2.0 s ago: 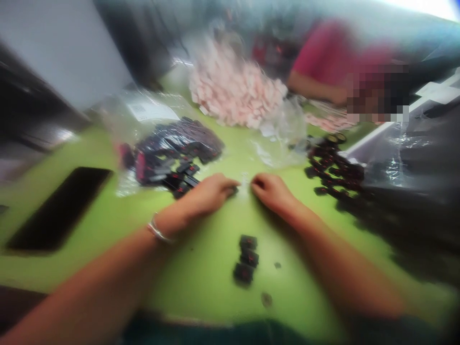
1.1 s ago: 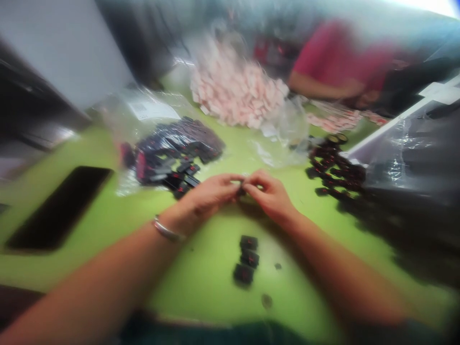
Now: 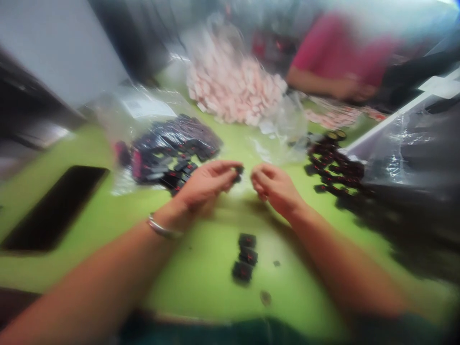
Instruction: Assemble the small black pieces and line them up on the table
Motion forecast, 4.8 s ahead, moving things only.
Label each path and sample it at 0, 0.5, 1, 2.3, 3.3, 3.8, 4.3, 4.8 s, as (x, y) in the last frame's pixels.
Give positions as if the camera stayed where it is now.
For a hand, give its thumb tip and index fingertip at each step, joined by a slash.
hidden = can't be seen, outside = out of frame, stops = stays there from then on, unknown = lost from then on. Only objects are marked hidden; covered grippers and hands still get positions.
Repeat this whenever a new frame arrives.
small black piece with red mark: (238, 173) (232, 172) (234, 175) (239, 180) (242, 182) stops
left hand: (238, 173)/(241, 165) (236, 170)/(235, 165) (238, 175)/(237, 168) (240, 180)/(242, 174) (246, 184)/(247, 176) (247, 185)/(247, 174) (247, 190)/(251, 180) (247, 187)/(248, 177)
right hand: (250, 174)/(253, 181) (252, 180)/(250, 183) (249, 179)/(247, 179) (255, 176)/(254, 180) (246, 181)/(250, 175) (246, 181)/(249, 185) (250, 189)/(254, 191) (247, 185)/(253, 189)

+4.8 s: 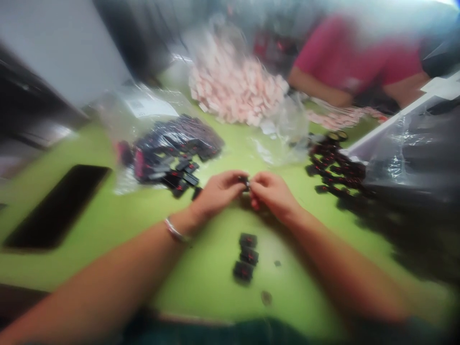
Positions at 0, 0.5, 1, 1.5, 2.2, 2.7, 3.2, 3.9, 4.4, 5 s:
small black piece with red mark: (245, 183) (245, 181) (248, 183) (247, 181) (246, 183) (248, 182) (247, 235) (250, 243) stops
small black piece with red mark: (196, 194) (196, 194) (196, 194) (196, 194) (196, 194) (196, 194) (197, 196) (224, 183) (224, 201) (238, 183)
small black piece with red mark: (243, 272) (243, 272) (243, 272) (243, 272) (243, 272) (243, 272) (243, 273) (244, 287) stops
small black piece with red mark: (249, 257) (249, 257) (249, 257) (249, 257) (249, 257) (249, 257) (248, 260) (249, 271) stops
small black piece with red mark: (248, 241) (248, 241) (248, 241) (248, 241) (248, 241) (248, 241) (248, 248) (250, 257) stops
left hand: (249, 187)/(250, 177) (248, 184)/(249, 175) (250, 187)/(254, 177) (248, 186)/(250, 175) (247, 187)/(251, 174) (249, 189)/(252, 173) (213, 184)/(196, 187) (224, 184)/(228, 182) (222, 201)/(225, 194) (243, 183)/(246, 174)
right hand: (249, 185)/(254, 189) (248, 180)/(252, 187) (250, 181)/(256, 190) (248, 182)/(253, 187) (250, 185)/(255, 189) (252, 185)/(257, 190) (246, 228)/(255, 232) (251, 186)/(250, 189) (256, 182)/(254, 186) (249, 184)/(250, 188)

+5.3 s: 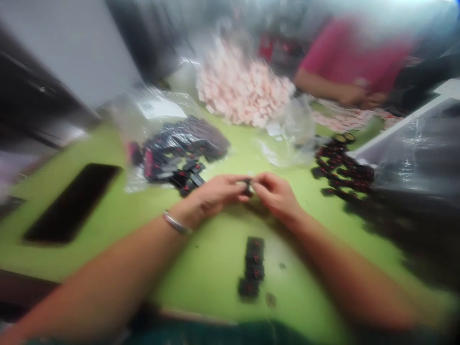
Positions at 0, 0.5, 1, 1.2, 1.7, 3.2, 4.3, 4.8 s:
small black piece with red mark: (248, 188) (247, 189) (235, 170) (235, 170) (237, 175) (248, 181) (250, 185) (251, 182)
left hand: (250, 187)/(255, 180) (252, 187)/(253, 181) (241, 169)/(239, 163) (239, 168)/(236, 163) (243, 175)/(242, 168) (253, 184)/(253, 174) stops

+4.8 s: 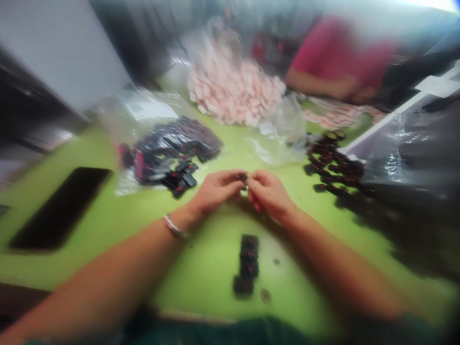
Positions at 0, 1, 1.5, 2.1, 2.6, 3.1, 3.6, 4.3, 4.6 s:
small black piece with red mark: (244, 181) (243, 183) (244, 181) (244, 183) (243, 181) (243, 182) (247, 229) stops
small black piece with red mark: hidden hidden hidden hidden hidden hidden hidden (208, 177) (225, 177)
left hand: (246, 185)/(247, 175) (245, 184)/(246, 176) (248, 185)/(248, 175) (247, 188)/(247, 176) (243, 183)/(245, 172) (252, 191)/(248, 181) (208, 174)/(194, 171) (211, 176)/(207, 176) (229, 180)/(229, 170)
right hand: (246, 183)/(251, 187) (246, 180)/(249, 187) (246, 182)/(252, 188) (247, 186)/(252, 188) (246, 178)/(249, 185) (247, 185)/(253, 190) (245, 222)/(253, 225) (248, 179)/(247, 181) (255, 178)/(251, 180)

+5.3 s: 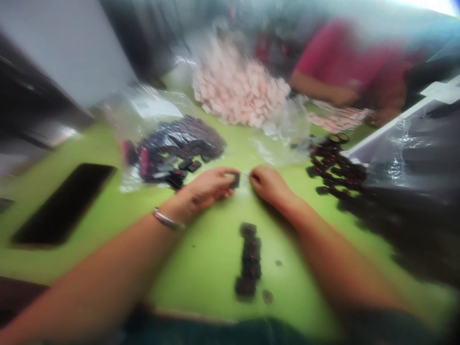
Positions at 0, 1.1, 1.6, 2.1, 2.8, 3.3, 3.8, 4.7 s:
right hand: (253, 178)/(251, 181) (248, 185)/(246, 189) (246, 185)/(245, 188) (252, 184)/(242, 175) (252, 174)/(249, 175) (253, 175)/(251, 177) (252, 176)/(249, 178) (246, 184)/(238, 180)

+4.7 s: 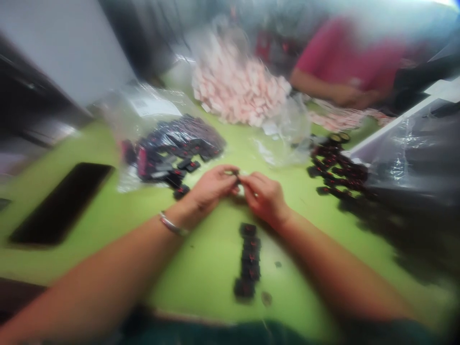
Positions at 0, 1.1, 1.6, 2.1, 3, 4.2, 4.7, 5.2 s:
small black piece with red mark: (248, 230) (248, 230) (248, 230) (248, 230) (248, 230) (248, 230) (251, 237) (249, 240)
small black piece with red mark: (236, 178) (244, 182) (245, 182) (245, 182) (247, 181) (245, 181) hidden hidden
small black piece with red mark: (244, 288) (244, 288) (244, 288) (244, 288) (244, 288) (244, 288) (243, 303) (243, 311)
small black piece with red mark: (250, 272) (250, 272) (250, 272) (250, 272) (250, 272) (250, 272) (252, 290) (255, 294)
small black piece with red mark: (250, 258) (250, 258) (250, 258) (250, 258) (250, 258) (250, 258) (253, 274) (261, 273)
small black piece with red mark: hidden hidden hidden hidden hidden hidden (190, 192) (223, 187)
left hand: (242, 179)/(239, 171) (246, 186)/(249, 175) (248, 183)/(250, 175) (247, 187)/(250, 178) (247, 187)/(251, 177) (251, 185)/(251, 176) (191, 190)/(186, 188) (218, 181)/(232, 179)
right hand: (246, 184)/(237, 180) (248, 186)/(252, 190) (248, 181)/(253, 188) (248, 187)/(253, 190) (251, 186)/(255, 189) (248, 176)/(251, 186) (244, 224)/(253, 228) (251, 181)/(248, 182)

